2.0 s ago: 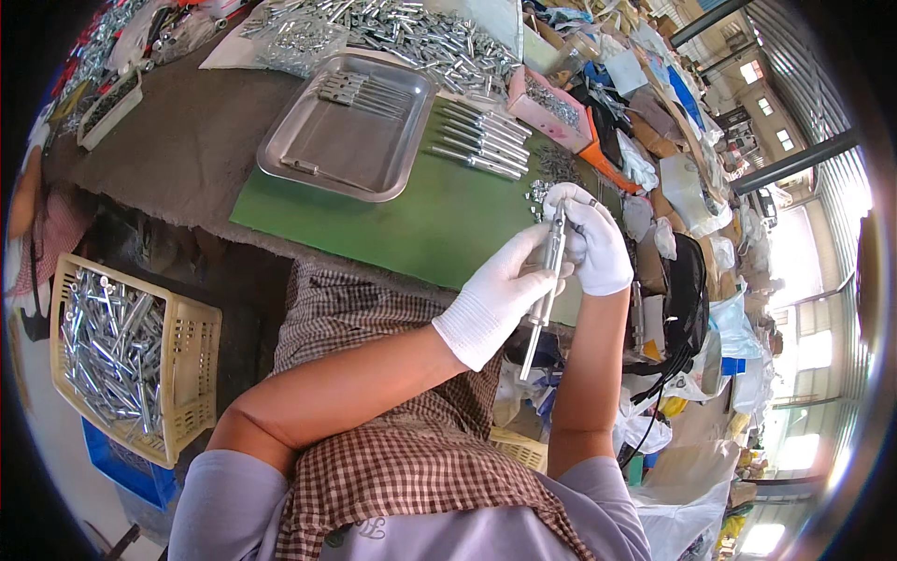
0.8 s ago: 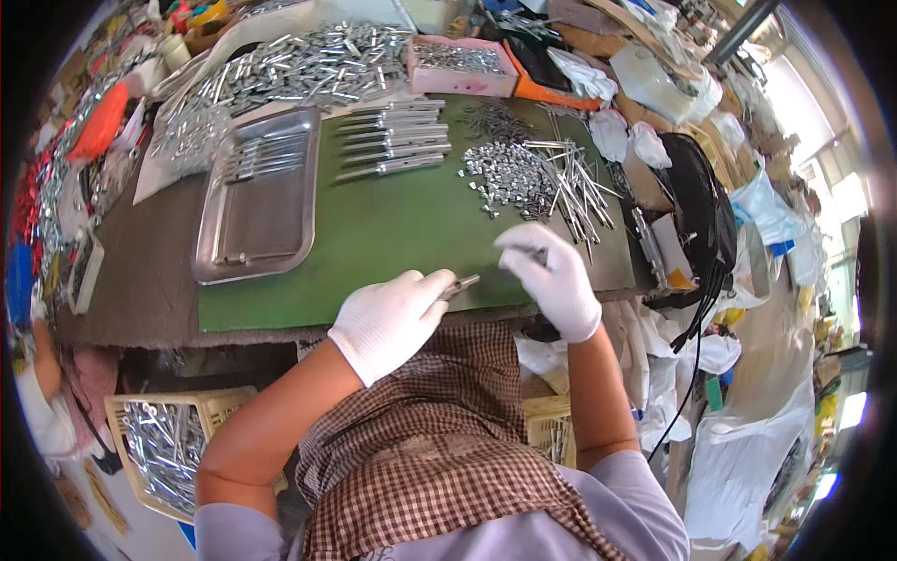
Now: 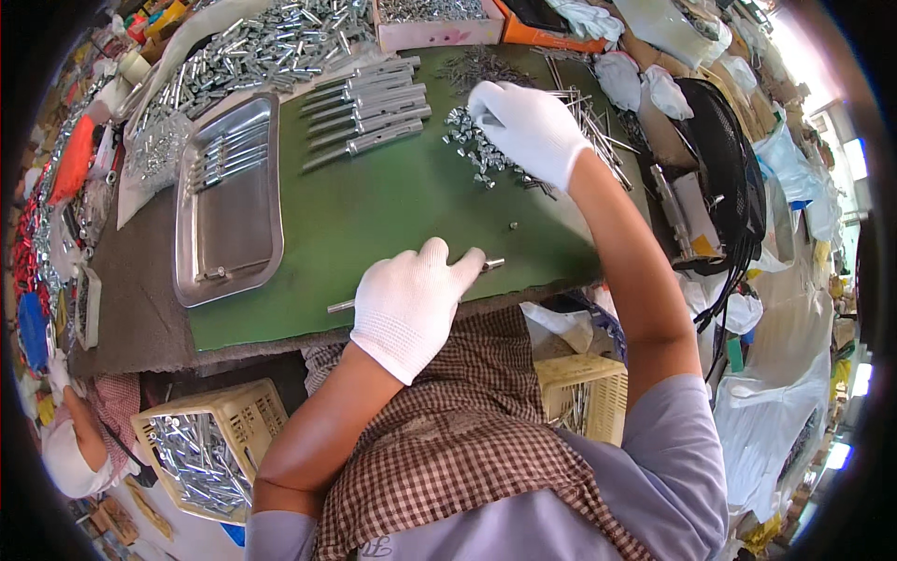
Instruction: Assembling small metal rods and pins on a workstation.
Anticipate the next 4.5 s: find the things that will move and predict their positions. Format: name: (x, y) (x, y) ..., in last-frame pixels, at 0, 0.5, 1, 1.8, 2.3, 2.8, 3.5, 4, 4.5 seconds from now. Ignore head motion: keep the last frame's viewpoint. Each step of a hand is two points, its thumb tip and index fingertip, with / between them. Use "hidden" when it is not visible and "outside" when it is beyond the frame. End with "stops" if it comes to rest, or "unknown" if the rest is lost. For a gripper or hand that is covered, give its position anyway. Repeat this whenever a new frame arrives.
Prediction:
short steel rod tool: (493, 119) (516, 259) (511, 268) (531, 257) (521, 260) (545, 247) (524, 258) (566, 203) (539, 192)
right hand: (486, 121)/(481, 117) (493, 259)/(494, 250) (484, 259)/(490, 249) (494, 255)/(498, 246) (486, 257)/(492, 252) (523, 247)/(522, 227) (503, 266)/(502, 249) (546, 211)/(537, 193) (519, 195)/(522, 189)

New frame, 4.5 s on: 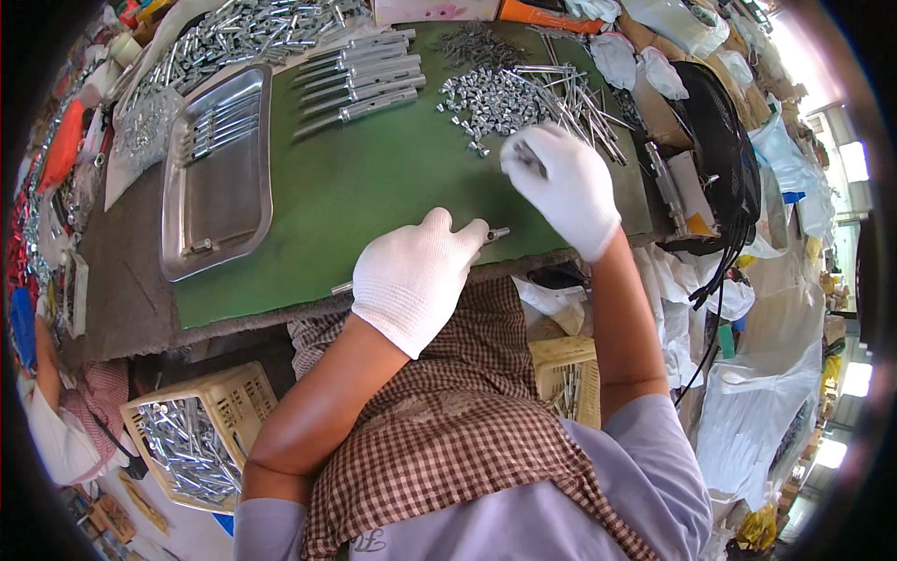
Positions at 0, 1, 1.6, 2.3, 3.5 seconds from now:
steel ratchet handle: (421, 261) (424, 271) (415, 268) (596, 284) hidden
steel ratchet handle: (357, 109) (357, 109) (357, 109) (357, 109) (406, 251)
short steel rod tool: (533, 160) (536, 209) (531, 226) hidden (528, 225)
left hand: (466, 255)/(469, 235) (461, 260)/(475, 234) (465, 260)/(464, 246) (495, 230)/(499, 184) (443, 257)/(470, 230)
right hand: (512, 163)/(515, 157) (499, 238)/(512, 218) (552, 179)/(522, 241) (634, 305)/(629, 303) (496, 231)/(492, 237)

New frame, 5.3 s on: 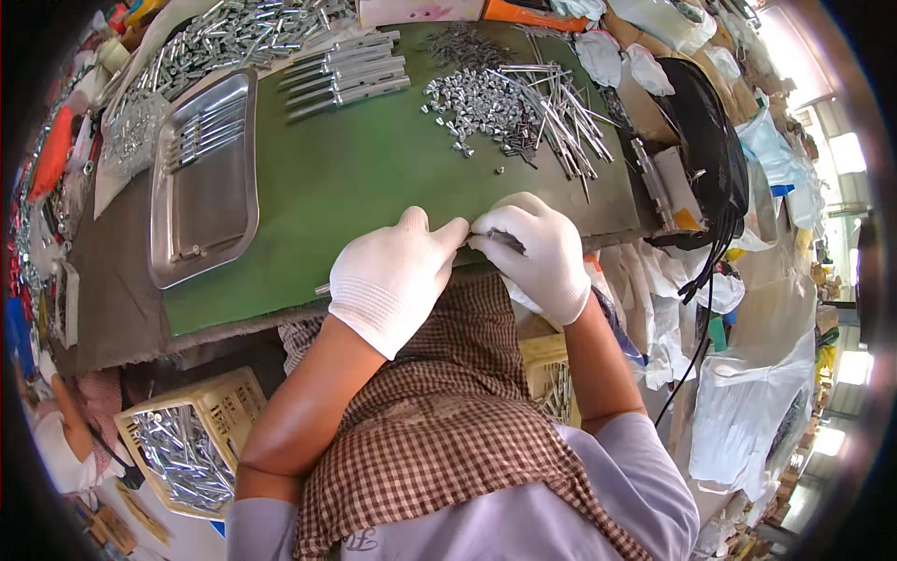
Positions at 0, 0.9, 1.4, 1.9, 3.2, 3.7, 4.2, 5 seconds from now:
steel ratchet handle: (350, 95) (350, 95) (350, 95) (350, 95) (354, 96) (418, 227) (402, 248) (406, 252)
short steel rod tool: (506, 240) (504, 231) (494, 230) (522, 188) (589, 290) (521, 207) (511, 214) (520, 113)
small silver cap: (499, 170) (472, 227) hidden hidden hidden hidden hidden hidden
left hand: (443, 249)/(449, 238) (443, 252)/(452, 232) (437, 252)/(458, 225) (442, 255)/(457, 226) (382, 98)/(368, 84) (448, 244)/(455, 205) (423, 243)/(445, 220) (445, 247)/(455, 229)
right hand: (484, 240)/(484, 225) (486, 232)/(483, 223) (482, 230)/(497, 224) (558, 151)/(514, 190) (597, 316)/(591, 306) (515, 206)/(479, 207) (489, 219)/(488, 239) (517, 122)/(523, 117)

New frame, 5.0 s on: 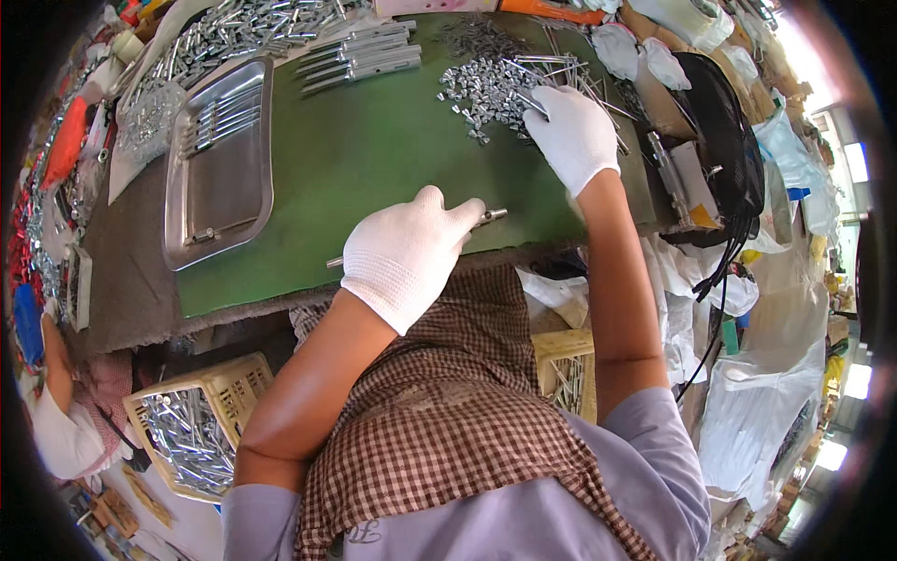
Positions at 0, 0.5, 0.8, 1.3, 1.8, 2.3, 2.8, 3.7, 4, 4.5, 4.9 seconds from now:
steel ratchet handle: (418, 238) (418, 241) (416, 240) (415, 241) (415, 242) (414, 241) (417, 241) (462, 267) (589, 289) (640, 367) hidden
short steel rod tool: (534, 104) (541, 140) (511, 208) (522, 145) (517, 178) (510, 214) (542, 172) hidden hidden hidden (630, 321)
left hand: (458, 236)/(468, 218) (461, 233)/(470, 216) (458, 234)/(465, 215) (457, 235)/(466, 214) (461, 232)/(467, 216) (463, 237)/(470, 211) (460, 238)/(471, 214) (502, 251)/(509, 177) (567, 285)/(577, 234) (405, 109)/(398, 90) (381, 91)/(370, 79)
right hand: (532, 113)/(537, 108) (530, 152)/(527, 137) (493, 220)/(509, 209) (496, 153)/(516, 160) (506, 186)/(510, 171) (496, 219)/(508, 209) (574, 134)/(540, 174) (513, 226)/(500, 225) (644, 264)/(625, 257) (646, 352)/(637, 350) (620, 330)/(606, 326)

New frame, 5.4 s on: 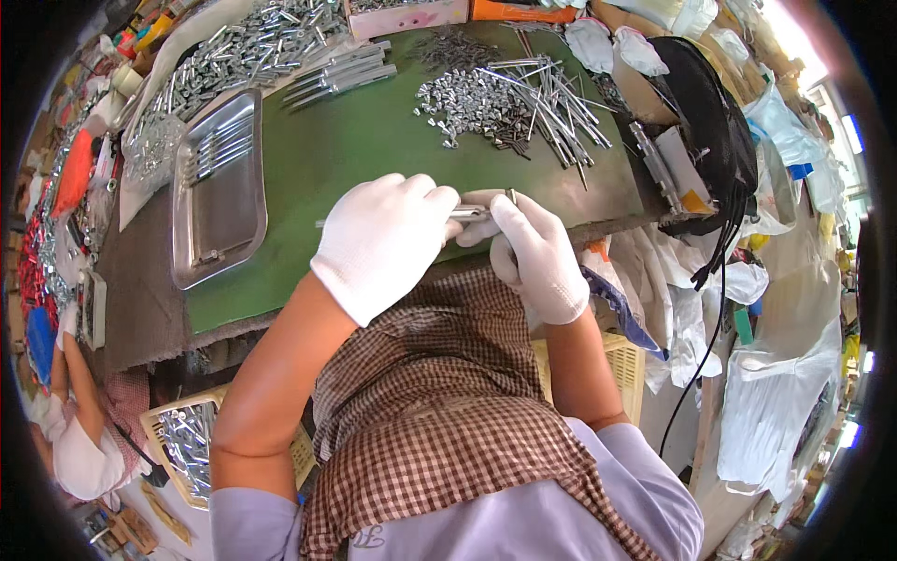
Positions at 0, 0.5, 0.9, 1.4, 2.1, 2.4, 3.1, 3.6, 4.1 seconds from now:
steel ratchet handle: (404, 219) (393, 240) (397, 252) (397, 250) (397, 249) (398, 250) (396, 251) (397, 249) (408, 230)
short steel rod tool: (513, 202) (508, 202) (512, 113) (482, 74) (504, 150) (480, 140) (488, 220) (508, 172) (510, 186)
left hand: (443, 228)/(438, 209) (424, 238)/(452, 208) (434, 246)/(442, 231) (436, 243)/(447, 224) (433, 240)/(445, 223) (434, 239)/(444, 225) (436, 243)/(449, 219) (438, 243)/(445, 222) (448, 232)/(436, 217)
right hand: (503, 202)/(476, 202) (487, 205)/(483, 225) (491, 112)/(500, 116) (480, 80)/(483, 75) (482, 161)/(494, 163) (466, 148)/(476, 145) (476, 226)/(481, 215) (536, 133)/(493, 178) (534, 146)/(505, 197)

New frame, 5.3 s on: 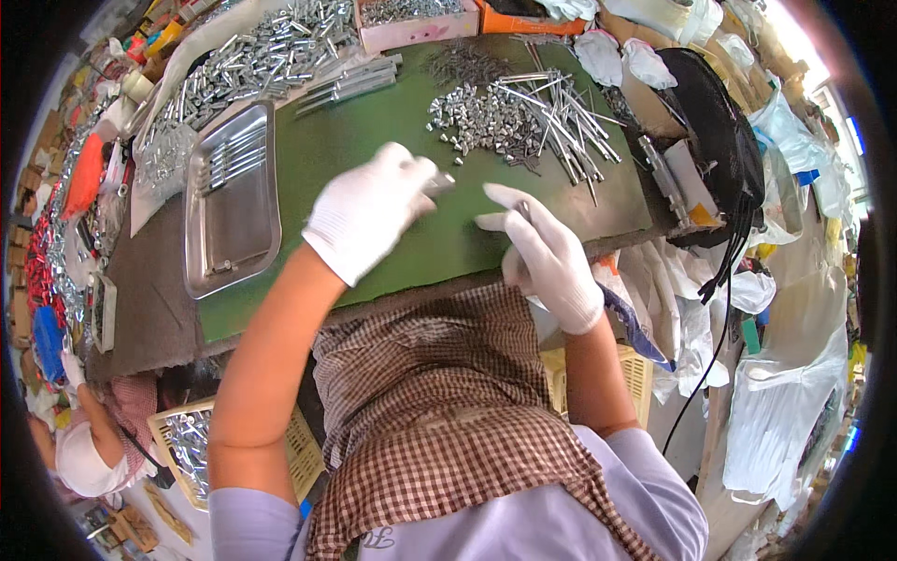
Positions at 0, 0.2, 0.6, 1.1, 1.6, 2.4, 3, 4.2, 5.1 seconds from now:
steel ratchet handle: (385, 201) (399, 237) (397, 257) (398, 262) (402, 263) stops
short steel rod tool: (526, 215) (511, 212) (511, 219) (461, 80) (486, 142) (466, 160) (490, 236) (481, 250) (531, 185)
left hand: (425, 208)/(422, 182) (447, 254)/(446, 222) (433, 254)/(456, 226) (443, 257)/(453, 241) (448, 255)/(453, 240) (451, 254)/(456, 240) (447, 256)/(452, 236) (445, 260)/(448, 245) (450, 260)/(458, 239)
right hand: (515, 218)/(493, 203) (500, 213)/(472, 215) (489, 226)/(489, 248) (455, 86)/(456, 76) (470, 157)/(474, 143) (475, 161)/(466, 156) (486, 240)/(486, 228) (482, 242)/(484, 228) (542, 156)/(511, 190)

